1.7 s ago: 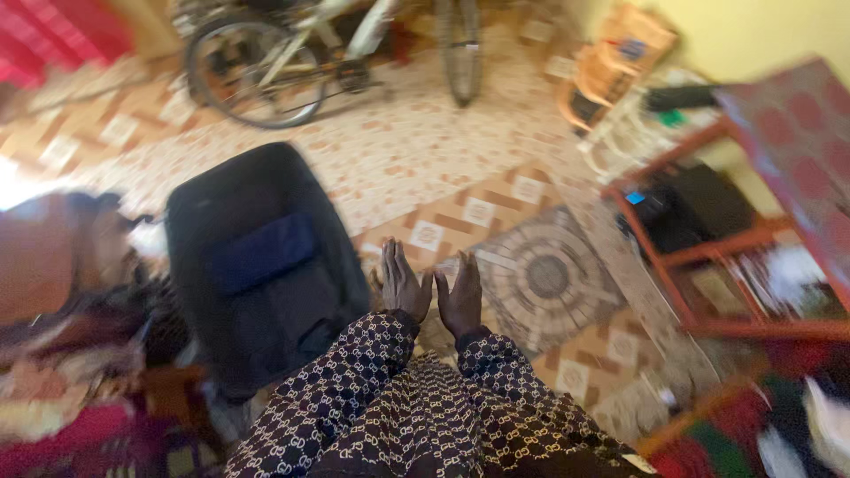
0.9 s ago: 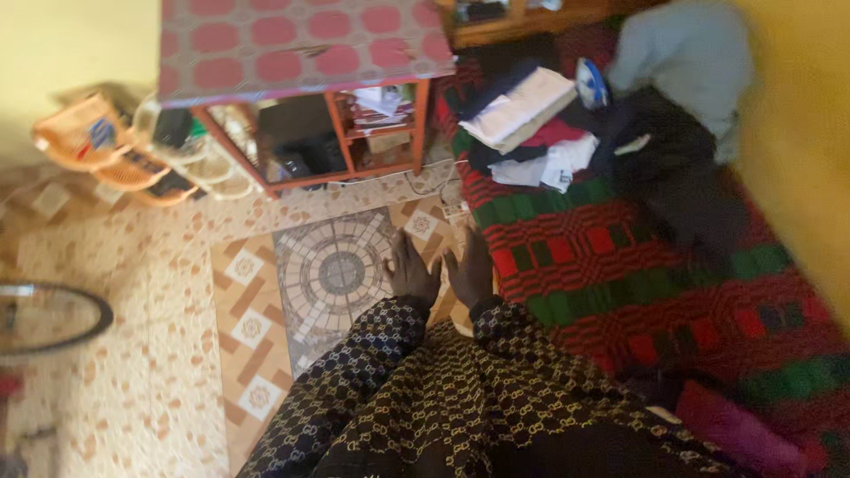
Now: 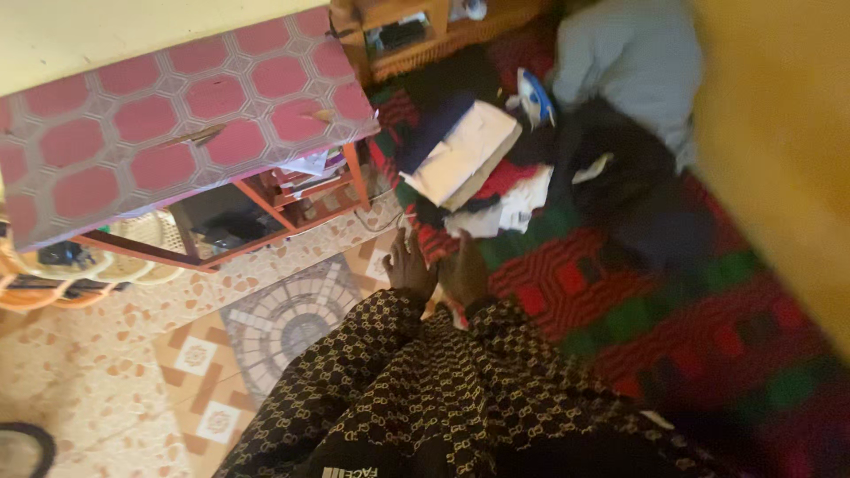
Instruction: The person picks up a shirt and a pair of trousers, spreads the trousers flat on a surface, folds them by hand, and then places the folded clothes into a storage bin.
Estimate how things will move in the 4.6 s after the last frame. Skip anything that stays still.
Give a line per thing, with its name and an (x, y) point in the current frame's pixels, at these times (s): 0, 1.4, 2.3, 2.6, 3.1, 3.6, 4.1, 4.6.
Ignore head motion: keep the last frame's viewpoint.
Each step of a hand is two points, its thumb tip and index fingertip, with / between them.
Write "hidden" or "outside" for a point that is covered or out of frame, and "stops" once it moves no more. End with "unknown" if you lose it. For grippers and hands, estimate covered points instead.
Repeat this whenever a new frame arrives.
navy blue collared shirt: (434, 131) (440, 100) (369, 86) (279, 153) (100, 272) outside outside outside
left hand: (441, 256)/(412, 229) (434, 157)/(411, 140) (363, 139)/(378, 148) (290, 187)/(304, 168) (136, 299)/(155, 259) outside outside outside
right hand: (440, 257)/(459, 233) (439, 126)/(461, 131) (363, 145)/(363, 122) (319, 152)/(322, 139) (152, 239)/(146, 183) outside outside outside

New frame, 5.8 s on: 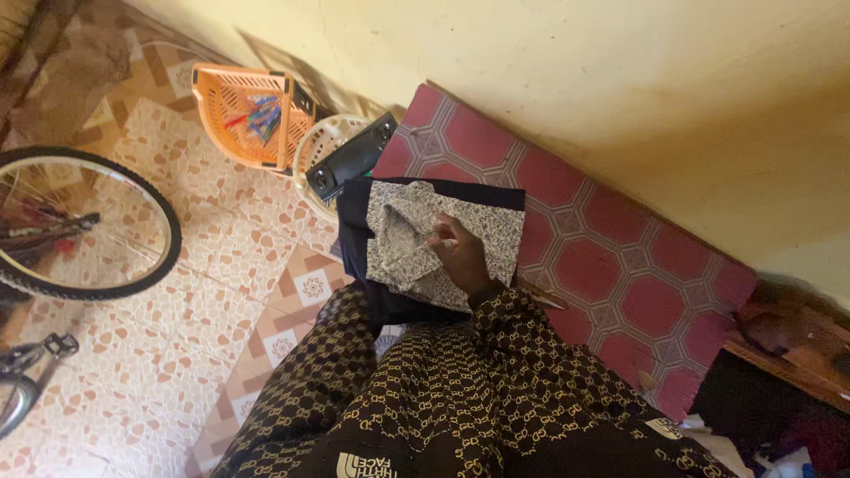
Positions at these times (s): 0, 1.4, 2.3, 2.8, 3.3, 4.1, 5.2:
navy blue collared shirt: (356, 239) (385, 218) (385, 218) (385, 218) (385, 218) (437, 239) (420, 237)
white floral print shirt: (438, 242) (474, 251) (815, 326) (813, 324) (727, 285) stops
left hand: (387, 233)/(399, 235) (435, 274)/(441, 270) (724, 278)/(725, 275) (728, 282)/(713, 255) (580, 297)/(570, 289) (405, 292)/(372, 292) (386, 270)/(375, 258)
right hand: (430, 243)/(436, 213) (524, 270)/(517, 245) (813, 370)/(805, 359) (742, 372)/(730, 366) (645, 314)/(642, 307) (437, 257)/(440, 230) (381, 205)/(376, 179)

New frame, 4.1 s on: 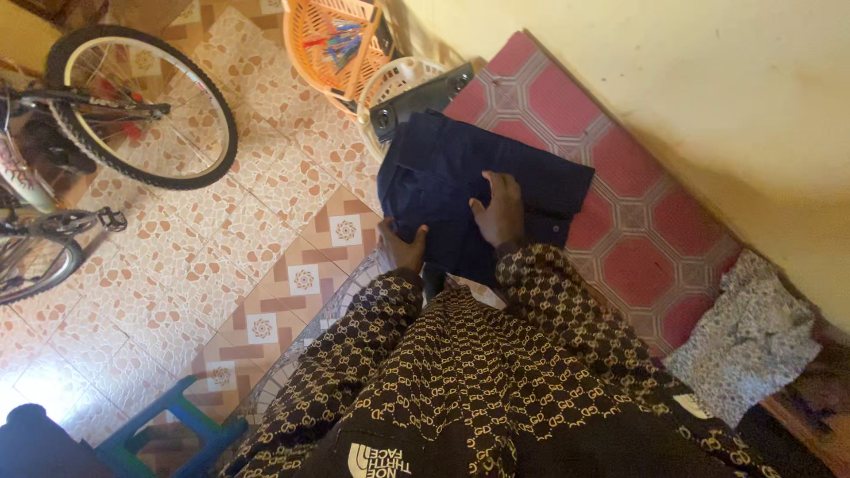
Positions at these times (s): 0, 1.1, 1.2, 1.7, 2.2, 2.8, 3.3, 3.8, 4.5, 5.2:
navy blue collared shirt: (465, 193) (451, 184) (450, 184) (460, 175) (513, 185) (576, 190) (551, 193) (490, 202) (517, 190) (541, 203)
left hand: (425, 229)/(391, 221) (414, 200)/(404, 186) (414, 200)/(408, 184) (466, 226)/(477, 209) (626, 261)/(641, 239) (726, 319)/(729, 281) (433, 200)/(406, 198) (410, 134)/(398, 133) (435, 80)/(422, 62) (509, 278)/(502, 273)
right hand: (472, 200)/(485, 172) (427, 131)/(430, 102) (431, 131)/(433, 106) (504, 150)/(493, 127) (671, 196)/(668, 174) (803, 265)/(797, 259) (599, 170)/(610, 153) (473, 131)/(484, 111) (522, 106)/(538, 93) (587, 278)/(607, 266)

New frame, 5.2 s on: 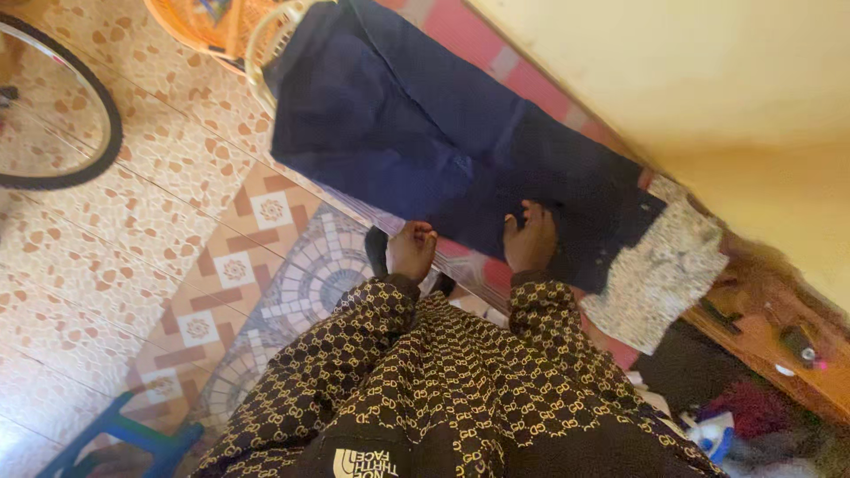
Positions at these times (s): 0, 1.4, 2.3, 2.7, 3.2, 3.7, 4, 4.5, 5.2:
navy blue collared shirt: (452, 146) (474, 160) (454, 154) (464, 161) (454, 147) (465, 157) (483, 143) (475, 141) (432, 126)
left hand: (432, 231)/(425, 227) (475, 245)/(481, 245) (298, 303)/(287, 306) (438, 235)/(417, 206) (420, 214)/(406, 174) (420, 146)/(416, 102) (448, 133)/(437, 90) (457, 227)/(442, 196) (348, 210)/(323, 198)
right hand: (508, 217)/(525, 201) (524, 302)/(518, 296) (520, 256)/(527, 248) (446, 228)/(451, 210) (459, 181)/(481, 158) (531, 80)/(560, 52) (453, 157)/(453, 134) (471, 216)/(479, 201) (414, 201)/(417, 188)

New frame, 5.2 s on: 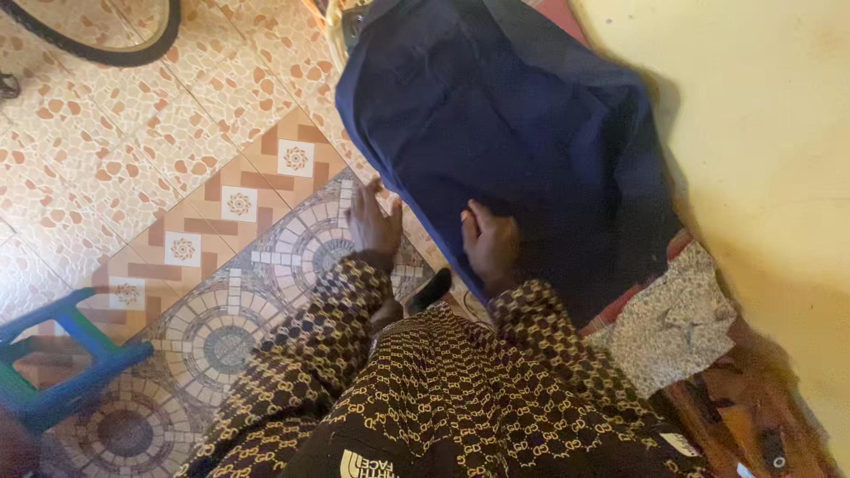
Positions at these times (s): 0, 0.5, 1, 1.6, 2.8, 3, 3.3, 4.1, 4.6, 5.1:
navy blue collared shirt: (511, 153) (449, 123) (421, 112) (380, 110) (274, 135) (245, 128) (197, 117) (174, 177) (210, 172) (311, 89)
left hand: (400, 201)/(381, 181) (344, 100)/(314, 92) (322, 102)/(315, 97) outside (242, 177)/(238, 151) (122, 116)/(129, 102) outside/(3, 34) (40, 63)/(60, 72) outside (270, 187)/(265, 180)
right hand: (466, 216)/(473, 205) (422, 9)/outside outside (362, 170)/(366, 151) outside outside (260, 83)/(254, 39) (158, 149)/(170, 131) (144, 112)/(121, 77) outside

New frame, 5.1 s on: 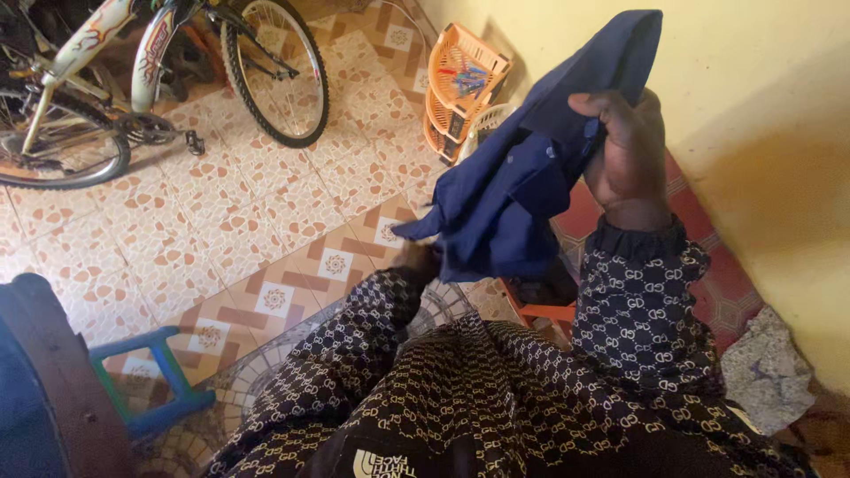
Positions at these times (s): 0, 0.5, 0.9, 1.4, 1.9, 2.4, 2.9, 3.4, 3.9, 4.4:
navy blue collared shirt: (525, 166) (520, 183) (536, 208) (526, 196) (516, 160) (521, 179) (515, 168) (530, 158) (452, 226) (446, 220)
left hand: (435, 238)/(428, 233) (487, 181)/(489, 171) (467, 205)/(444, 176) (457, 146)/(453, 135) (488, 225)/(490, 184) (470, 183)/(460, 177) (467, 254)/(453, 228) (467, 147)/(464, 136) (501, 181)/(496, 154) (423, 172)/(414, 145)
right hand: (586, 97)/(583, 82) (558, 181)/(536, 131) (622, 186)/(611, 127) (613, 218)/(589, 171) (569, 159)/(581, 152) (563, 122)/(555, 127) (609, 113)/(594, 99) (627, 125)/(618, 120) (509, 202)/(536, 164) (505, 204)/(494, 192)

